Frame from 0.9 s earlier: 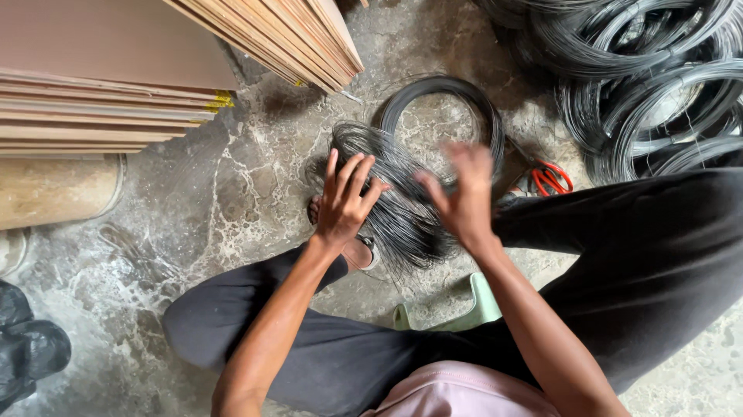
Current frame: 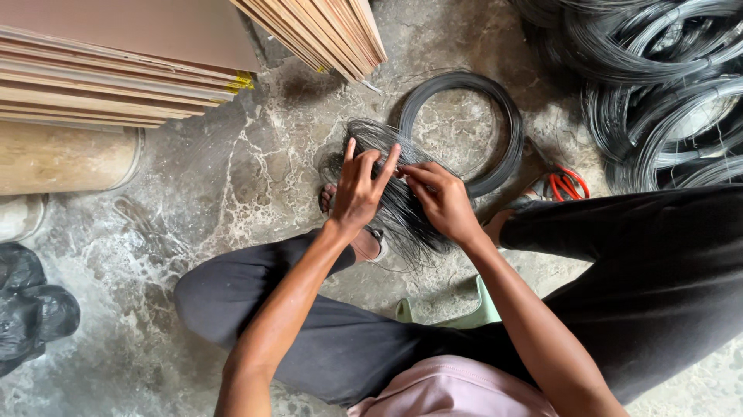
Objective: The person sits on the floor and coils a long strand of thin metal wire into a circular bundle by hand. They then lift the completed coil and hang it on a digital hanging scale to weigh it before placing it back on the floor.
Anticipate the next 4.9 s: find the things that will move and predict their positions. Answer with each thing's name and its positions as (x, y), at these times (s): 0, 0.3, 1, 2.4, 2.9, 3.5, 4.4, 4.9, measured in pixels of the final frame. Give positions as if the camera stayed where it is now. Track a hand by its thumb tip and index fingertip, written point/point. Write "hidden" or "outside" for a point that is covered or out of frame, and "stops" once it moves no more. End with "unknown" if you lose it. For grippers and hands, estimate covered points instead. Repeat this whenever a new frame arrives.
loose bundle of thin wire: (397, 189) (397, 186) (389, 191) (391, 183) (395, 188) (380, 194) (393, 193) (399, 190)
left hand: (388, 168)/(396, 147) (402, 169)/(391, 159) (394, 182)/(379, 175) (394, 179)/(380, 171) (391, 181)/(381, 172) (378, 172)/(384, 155) (385, 183)/(387, 175) (378, 176)/(389, 156)
right hand: (406, 181)/(399, 170) (414, 193)/(407, 183) (458, 139)/(456, 137) (467, 150)/(480, 139) (453, 138)/(441, 127) (389, 201)/(378, 187) (467, 129)/(459, 123) (402, 183)/(395, 171)

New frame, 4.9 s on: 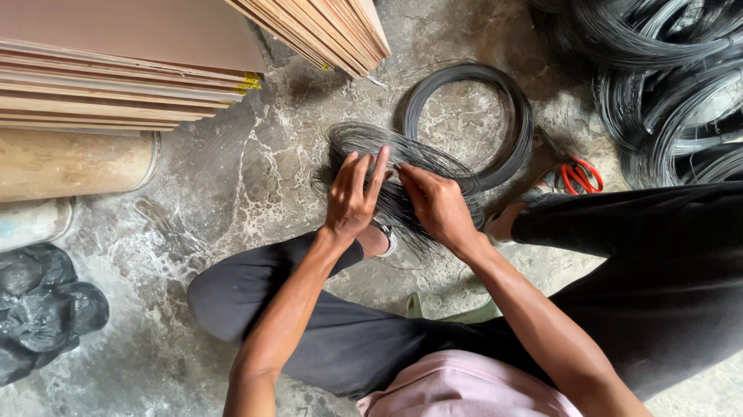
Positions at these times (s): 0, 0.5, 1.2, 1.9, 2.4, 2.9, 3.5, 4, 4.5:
left hand: (379, 172)/(389, 152) (386, 174)/(392, 167) (397, 180)/(401, 177) (391, 175)/(405, 163) (396, 186)/(402, 184) (400, 187)/(404, 184) (392, 181)/(405, 170) (391, 177)/(392, 175) (393, 181)/(394, 179)
right hand: (403, 178)/(396, 166) (468, 137)/(476, 133) (474, 129)/(464, 121) (411, 184)/(405, 187) (487, 142)/(489, 138) (472, 147)/(463, 152) (409, 183)/(398, 176) (482, 137)/(534, 108) (519, 111)/(510, 108)

